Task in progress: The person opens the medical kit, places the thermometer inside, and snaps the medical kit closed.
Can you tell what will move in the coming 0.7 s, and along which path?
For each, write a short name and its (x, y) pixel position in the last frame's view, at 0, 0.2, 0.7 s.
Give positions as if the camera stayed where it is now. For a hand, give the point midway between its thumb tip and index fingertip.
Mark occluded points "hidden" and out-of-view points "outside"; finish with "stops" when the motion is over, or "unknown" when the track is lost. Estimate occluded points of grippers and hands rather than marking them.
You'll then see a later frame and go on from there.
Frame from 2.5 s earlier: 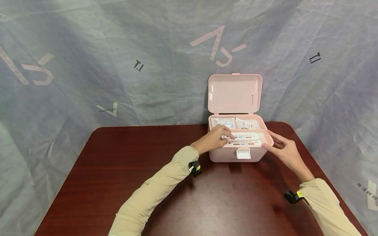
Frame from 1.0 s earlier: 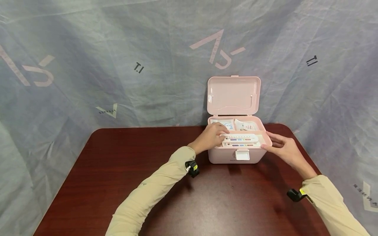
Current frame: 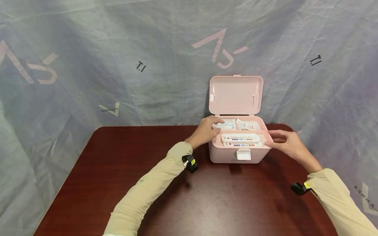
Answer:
left hand: (222, 126) (220, 123) (216, 117)
right hand: (268, 138) (267, 136) (270, 127)

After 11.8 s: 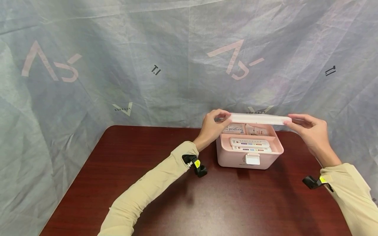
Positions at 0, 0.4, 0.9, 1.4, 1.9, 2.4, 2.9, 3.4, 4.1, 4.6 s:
left hand: (232, 118) (232, 120) (232, 122) (232, 124) (232, 125) (231, 126) (230, 129) (230, 131) (230, 134) (230, 136)
right hand: (289, 120) (289, 122) (289, 123) (288, 124) (288, 125) (287, 127) (287, 130) (287, 132) (286, 135) (285, 136)

